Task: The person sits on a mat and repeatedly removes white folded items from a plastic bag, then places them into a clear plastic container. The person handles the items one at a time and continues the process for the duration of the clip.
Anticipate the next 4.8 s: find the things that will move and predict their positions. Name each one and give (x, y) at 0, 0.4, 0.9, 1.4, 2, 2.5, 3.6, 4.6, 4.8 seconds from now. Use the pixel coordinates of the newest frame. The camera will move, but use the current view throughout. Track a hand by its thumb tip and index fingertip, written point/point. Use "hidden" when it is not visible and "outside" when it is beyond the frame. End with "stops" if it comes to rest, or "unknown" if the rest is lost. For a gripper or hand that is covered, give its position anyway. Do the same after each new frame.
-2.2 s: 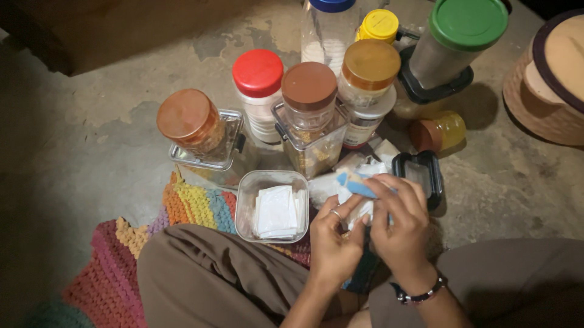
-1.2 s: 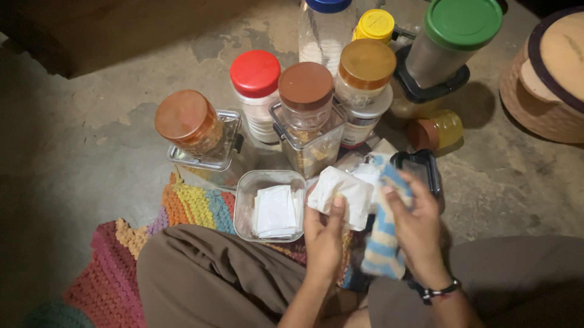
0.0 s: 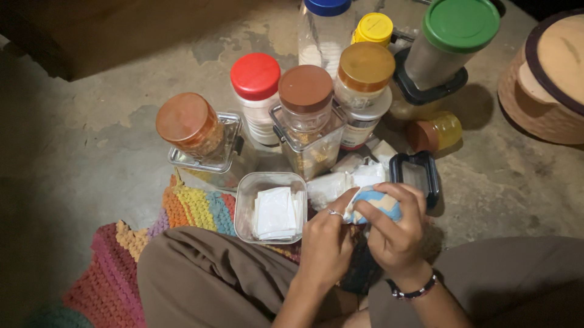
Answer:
blue and white striped cloth: (377, 205) (390, 195) (371, 205) (398, 199) (388, 229) (376, 251) (373, 215) (386, 225) (384, 227)
small white folded packet: (351, 206) (362, 207) (345, 205) (354, 204) (356, 201) (342, 201) (346, 211) (273, 208) (280, 209)
left hand: (348, 225)/(356, 188) (347, 225)/(357, 190) (348, 227)/(342, 213) (347, 223)/(350, 194) (349, 219)/(349, 192) (330, 196)/(328, 177) (344, 226)/(349, 197) (263, 189)/(256, 183) (278, 193)/(266, 189)
right hand: (376, 214)/(358, 202) (397, 202)/(381, 181) (370, 212)/(352, 195) (405, 188)/(403, 174) (395, 194)/(383, 180) (368, 205)/(365, 180) (379, 226)/(358, 211) (388, 195)/(378, 184) (386, 198)/(375, 185)

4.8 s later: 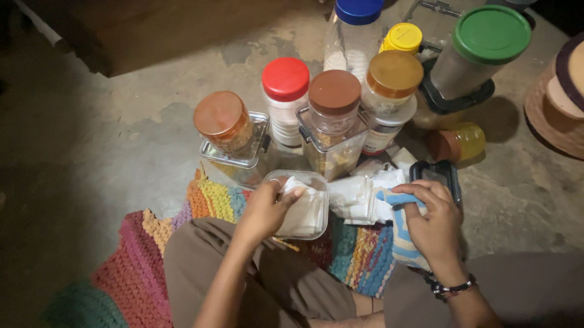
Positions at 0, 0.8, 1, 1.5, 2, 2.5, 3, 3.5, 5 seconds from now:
blue and white striped cloth: (404, 230) (402, 229) (401, 229) (398, 228) (392, 224) (401, 228) (407, 228) (410, 229) (421, 250)
clear plastic bag of white folded items: (351, 198) (351, 198) (351, 198) (351, 198) (351, 198) (351, 198) (351, 198) (350, 186) (391, 204)
left hand: (301, 190)/(289, 186) (304, 210)/(286, 184) (295, 220)/(294, 206) (301, 225)/(307, 202) (305, 224)/(310, 208) (310, 215)/(315, 203) (365, 221)/(366, 189) (362, 199)/(353, 172) (361, 192)/(380, 185)
right hand: (408, 201)/(398, 187) (403, 203)/(394, 190) (401, 201)/(394, 190) (399, 202)/(390, 189) (394, 201)/(383, 188) (403, 201)/(393, 189) (409, 199)/(400, 186) (413, 200)/(404, 188) (422, 213)/(422, 180)

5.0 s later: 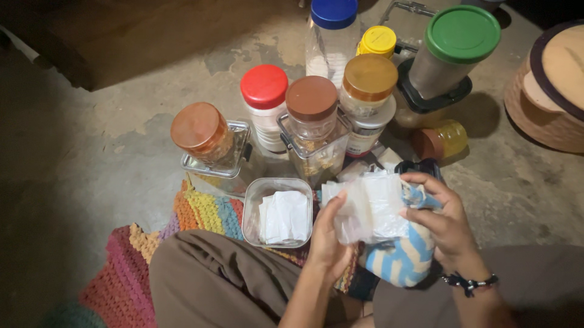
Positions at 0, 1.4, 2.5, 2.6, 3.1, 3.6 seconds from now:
blue and white striped cloth: (403, 251) (380, 224) (397, 245) (412, 246) (410, 247) (415, 238)
clear plastic bag of white folded items: (365, 208) (354, 205) (351, 192) (351, 189) (368, 197) (373, 215)
left hand: (340, 196)/(360, 187) (360, 210)/(366, 195) (327, 191)/(344, 181) (324, 188)/(340, 175) (327, 196)/(352, 183) (367, 204)/(377, 204)
right hand: (403, 213)/(401, 180) (388, 194)/(383, 182) (389, 231)/(375, 224) (394, 210)/(391, 195) (401, 202)/(395, 196) (409, 197)/(404, 185)

